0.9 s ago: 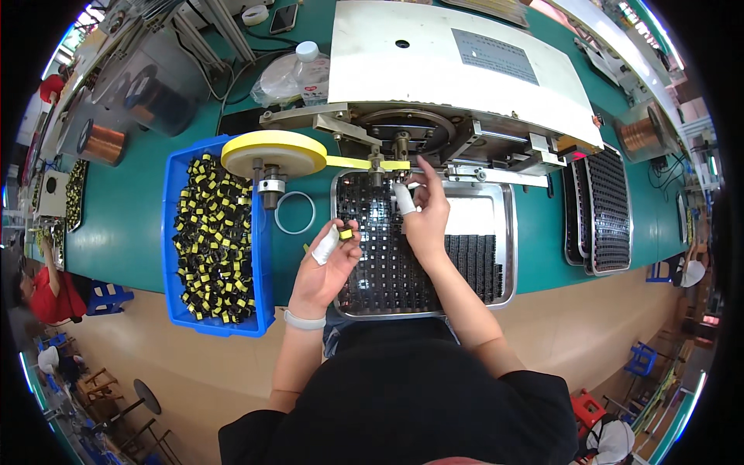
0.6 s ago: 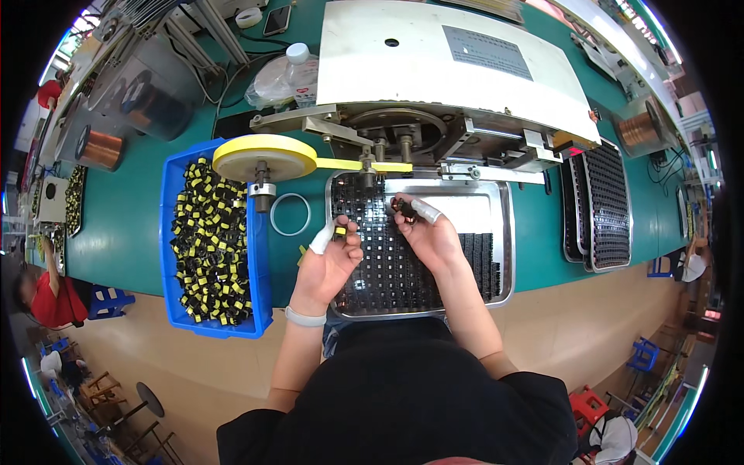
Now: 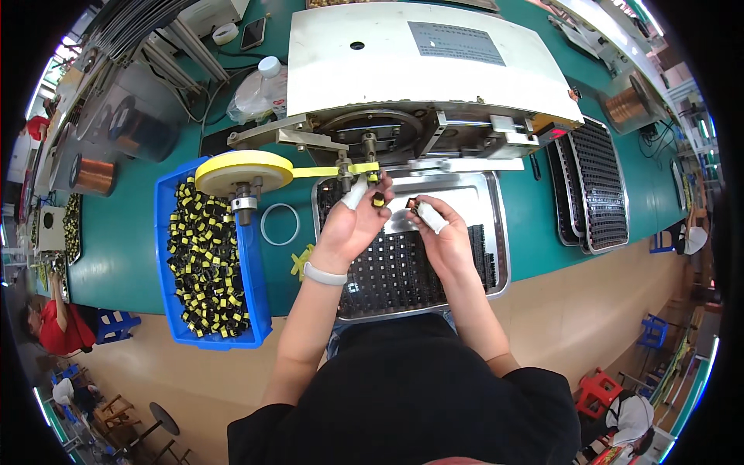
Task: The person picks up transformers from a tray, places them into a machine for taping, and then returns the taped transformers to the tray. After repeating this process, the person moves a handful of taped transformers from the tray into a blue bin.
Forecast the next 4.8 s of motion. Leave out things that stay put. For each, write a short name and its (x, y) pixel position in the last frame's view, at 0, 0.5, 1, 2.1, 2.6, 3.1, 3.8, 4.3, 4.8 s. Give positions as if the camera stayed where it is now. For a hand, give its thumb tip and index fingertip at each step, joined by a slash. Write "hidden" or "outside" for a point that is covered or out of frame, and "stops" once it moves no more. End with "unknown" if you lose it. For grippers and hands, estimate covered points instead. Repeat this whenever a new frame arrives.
handful of yellow-taped transformers: (378, 200) (327, 258) (325, 258) (372, 203) (352, 230) (328, 256) (328, 258) (363, 202) (335, 242)
small black transformer: (413, 205) (376, 185) (376, 178) (372, 175) hidden hidden hidden hidden hidden
small black transformer: hidden hidden hidden (410, 213) (387, 196) (377, 181) (388, 171) (375, 173) hidden
small black transformer: hidden hidden hidden hidden hidden hidden hidden (396, 217) (379, 184)
left hand: (361, 181)/(381, 180) (314, 249)/(333, 246) (310, 250)/(329, 246) (353, 184)/(378, 181) (339, 215)/(357, 218) (315, 243)/(333, 242) (313, 234)/(326, 242) (349, 181)/(370, 177) (327, 229)/(343, 223)
right hand: (423, 209)/(416, 197) (382, 197)/(382, 184) (379, 191)/(382, 181) (417, 216)/(412, 209) (396, 201)/(395, 193) (378, 194)/(383, 187) (384, 202)/(389, 190) (393, 226)/(391, 213) (391, 202)/(386, 183)

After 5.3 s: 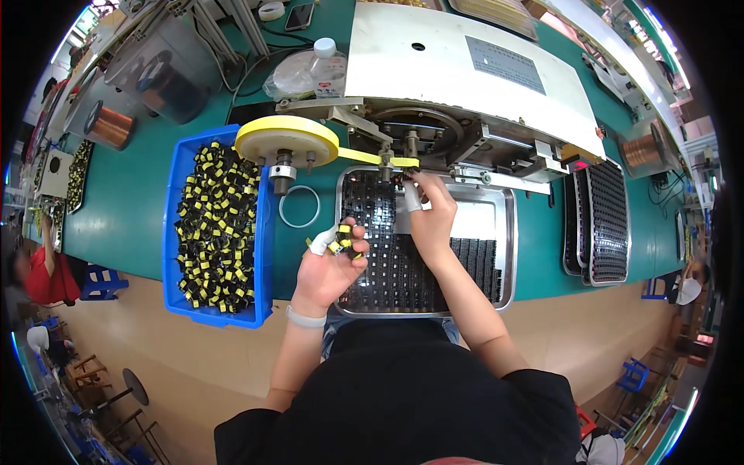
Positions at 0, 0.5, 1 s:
handful of yellow-taped transformers: (342, 242) (377, 211) (409, 200)
small black transformer: hidden (431, 220) (447, 210)
left hand: (333, 228)/(349, 220) (362, 193)/(389, 185) (393, 174)/(416, 180)
right hand: (410, 190)/(412, 169) (439, 222)/(436, 212) (451, 218)/(452, 211)

